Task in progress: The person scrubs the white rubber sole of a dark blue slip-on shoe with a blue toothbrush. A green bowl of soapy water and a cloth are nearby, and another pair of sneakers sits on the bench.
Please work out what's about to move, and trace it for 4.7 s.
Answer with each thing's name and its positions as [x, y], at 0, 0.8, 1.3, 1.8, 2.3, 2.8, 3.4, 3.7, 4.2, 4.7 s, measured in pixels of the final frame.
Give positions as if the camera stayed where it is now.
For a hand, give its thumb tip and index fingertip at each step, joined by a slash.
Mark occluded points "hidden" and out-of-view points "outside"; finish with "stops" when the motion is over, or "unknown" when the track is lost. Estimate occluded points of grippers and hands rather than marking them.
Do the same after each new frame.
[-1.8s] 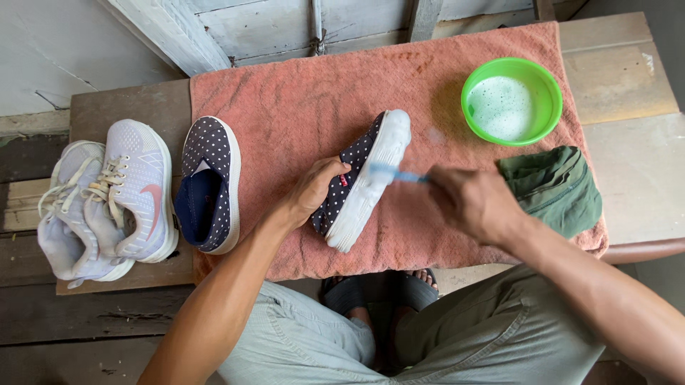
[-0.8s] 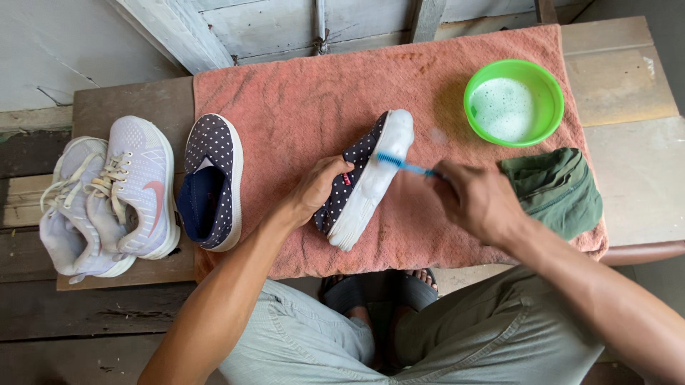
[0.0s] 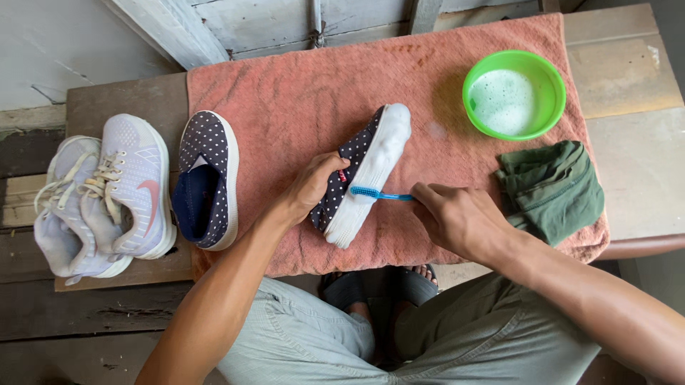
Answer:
blue toothbrush: [390, 197] [411, 172] [388, 209] [405, 179] [384, 221] [398, 197] [406, 201] [398, 211] [392, 231] [399, 221]
right hand: [417, 209]/[421, 204] [432, 187]/[437, 184] [411, 216]/[419, 217] [427, 194]/[433, 189] [407, 224]/[410, 226] [424, 205]/[427, 209] [427, 212]/[430, 208] [423, 216]/[430, 214] [416, 234]/[421, 227] [428, 223]/[428, 215]

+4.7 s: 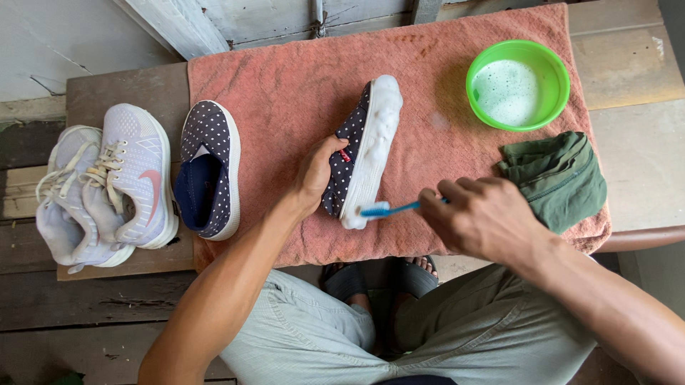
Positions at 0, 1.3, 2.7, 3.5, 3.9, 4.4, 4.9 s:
navy polka-dot slip-on shoe: [362, 153] [359, 169] [357, 175] stops
blue toothbrush: [400, 209] [448, 117] [425, 136] [429, 133] [420, 142] [427, 135] [419, 145]
left hand: [349, 147]/[353, 151] [346, 158]/[352, 166] [347, 165]/[349, 174] stops
right hand: [429, 210]/[429, 203] [462, 139]/[464, 146] [445, 152]/[440, 158] [445, 143]/[443, 163] [439, 156]/[441, 171] [445, 146]/[443, 166] [438, 163]/[439, 173]

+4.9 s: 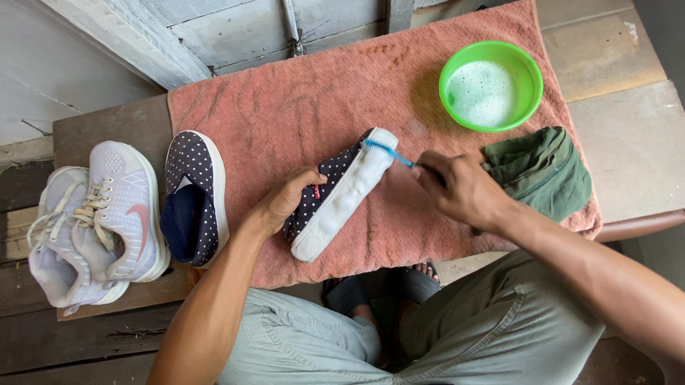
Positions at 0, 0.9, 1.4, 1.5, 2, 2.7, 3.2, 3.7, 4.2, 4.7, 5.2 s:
navy polka-dot slip-on shoe: [339, 194] [339, 183] [347, 177] [346, 179] [348, 186] [346, 188] [341, 189] [342, 190] [341, 190] [340, 190] [347, 185]
blue toothbrush: [398, 156] [416, 129] [379, 179] [389, 159] [403, 141] [404, 148] [401, 147] [411, 134] [400, 153] [396, 161] [392, 157]
left hand: [327, 182]/[330, 190] [320, 167]/[328, 168] [322, 163]/[330, 163] [326, 168]/[333, 167] [339, 175]/[349, 178] [330, 178]/[334, 185] [324, 178]/[329, 185] [327, 178]/[328, 187] [327, 179]/[329, 185] [329, 179]/[334, 182] [337, 176]/[345, 180]
right hand: [419, 173]/[422, 182] [430, 151]/[428, 167] [397, 192]/[402, 201] [407, 179]/[409, 184] [426, 159]/[424, 165] [430, 164]/[428, 174] [424, 161]/[427, 171] [429, 151]/[432, 165] [422, 164]/[424, 173] [417, 177]/[422, 183] [415, 172]/[425, 175]

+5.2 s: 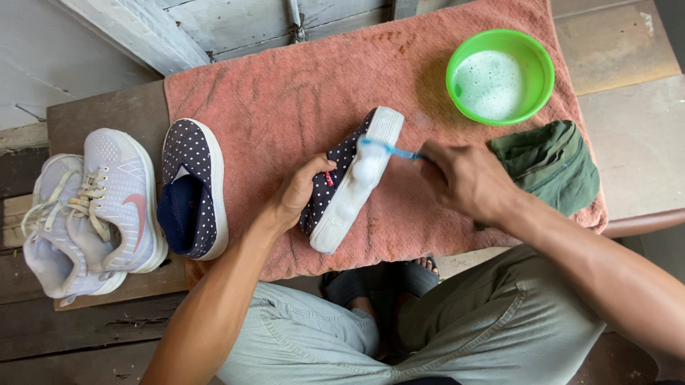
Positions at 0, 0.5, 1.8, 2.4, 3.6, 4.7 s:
navy polka-dot slip-on shoe: [350, 179] [351, 182] [351, 181] [349, 166] [345, 165] [343, 157]
blue toothbrush: [397, 151] [395, 166] [401, 161] [394, 169] [383, 173] [384, 189]
left hand: [340, 169]/[348, 174] [335, 169]/[340, 175] [338, 168]/[345, 174] [334, 158]/[336, 165] [326, 154]/[329, 160] [325, 149]/[330, 157]
right hand: [420, 167]/[431, 170] [422, 180]/[427, 189] [426, 175]/[433, 180] [421, 180]/[425, 186] [407, 180]/[413, 186] [408, 196]/[407, 198]

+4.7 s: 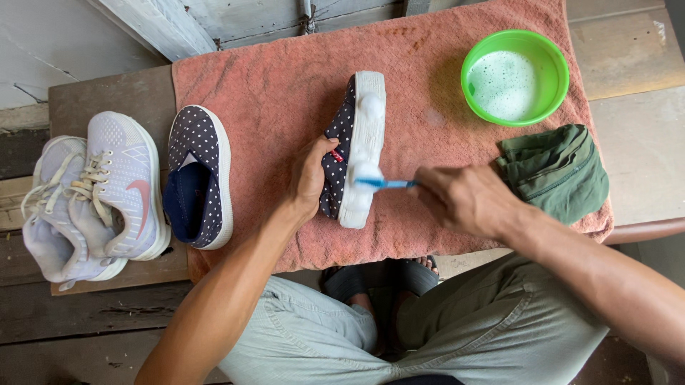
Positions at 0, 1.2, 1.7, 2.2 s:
blue toothbrush: [394, 184] [390, 189] [379, 217] [386, 211]
right hand: [418, 191]/[418, 193] [419, 195]/[421, 192] [409, 218]/[409, 219] [414, 214]/[419, 216]

